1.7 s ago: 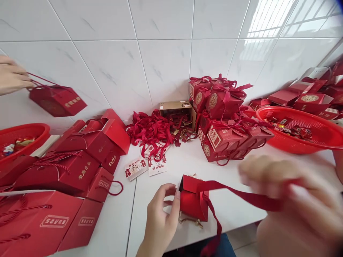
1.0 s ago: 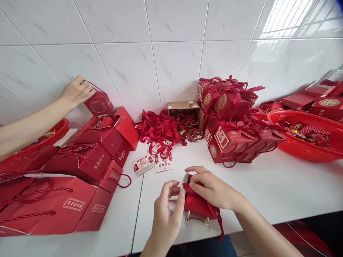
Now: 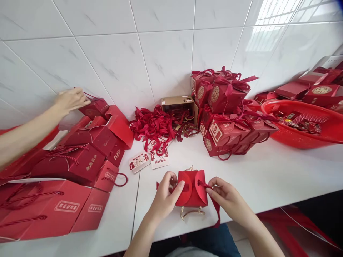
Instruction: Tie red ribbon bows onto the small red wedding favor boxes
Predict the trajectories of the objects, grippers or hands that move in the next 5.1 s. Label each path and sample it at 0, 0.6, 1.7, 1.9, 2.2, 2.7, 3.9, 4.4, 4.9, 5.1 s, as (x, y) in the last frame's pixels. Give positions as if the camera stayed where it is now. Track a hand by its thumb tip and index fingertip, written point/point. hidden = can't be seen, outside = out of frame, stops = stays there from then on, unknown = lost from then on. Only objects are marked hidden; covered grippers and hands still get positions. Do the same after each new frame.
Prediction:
small red favor box with beaded handle: (192, 189) (193, 190) (192, 189) (192, 189) (194, 194) (196, 203) (182, 192) (182, 192) (189, 202) (196, 212)
red satin ribbon: (206, 188) (190, 188) (190, 182) (190, 182) (192, 185) (198, 162) (181, 185) (184, 183) (187, 195) (190, 196)
left hand: (181, 180)/(177, 185) (164, 203)/(164, 206) (156, 185)/(155, 183) (149, 189)/(146, 186) (140, 172)/(137, 170) (191, 167)/(188, 148) (150, 192)/(151, 187) (170, 185)/(167, 197) (174, 201)/(175, 211) (183, 193)/(193, 192)
right hand: (206, 187)/(207, 190) (217, 180)/(222, 187) (224, 172)/(222, 176) (225, 176)/(224, 182) (236, 165)/(228, 161) (206, 162)/(198, 171) (237, 178)/(235, 172) (196, 181)/(199, 170) (204, 181)/(209, 192) (193, 199)/(201, 200)

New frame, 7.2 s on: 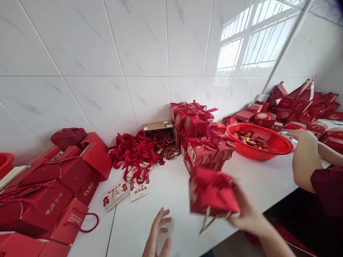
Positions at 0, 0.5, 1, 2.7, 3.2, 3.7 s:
small red favor box with beaded handle: (213, 193) (212, 124) hidden hidden hidden hidden
red satin ribbon: (219, 183) (211, 114) hidden hidden hidden hidden
right hand: (224, 207)/(226, 175) (211, 129)/(223, 116) (132, 172)/(140, 149) unknown

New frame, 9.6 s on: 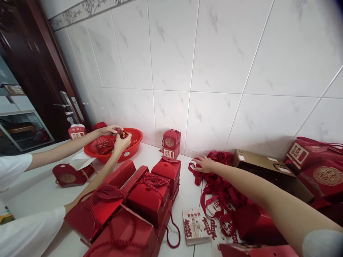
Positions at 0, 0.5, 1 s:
red gift box with rope handles: (123, 236) (147, 203) (161, 183)
red gift box with rope handles: (148, 196) (163, 175) (172, 160)
pile of red ribbons: (222, 178) (229, 187) (227, 185)
right hand: (198, 170)/(196, 163) (212, 178)/(211, 175) (217, 178)/(215, 175)

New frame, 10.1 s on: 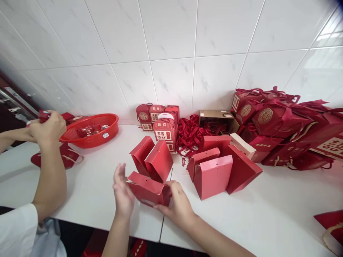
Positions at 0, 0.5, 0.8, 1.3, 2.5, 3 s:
red folding box with oval window: (149, 190) (135, 184) stops
open red folding box with printed interior: (211, 173) (211, 173) (211, 172) (190, 211) (198, 196) (199, 195)
white and red printed cards: (185, 164) (185, 164) (185, 164) (185, 164) (301, 200) (261, 218)
right hand: (159, 206)/(163, 186) (182, 212)/(177, 202) (235, 186)/(240, 172) (215, 170)/(208, 166) (301, 203)/(312, 199) (281, 216)/(278, 215)

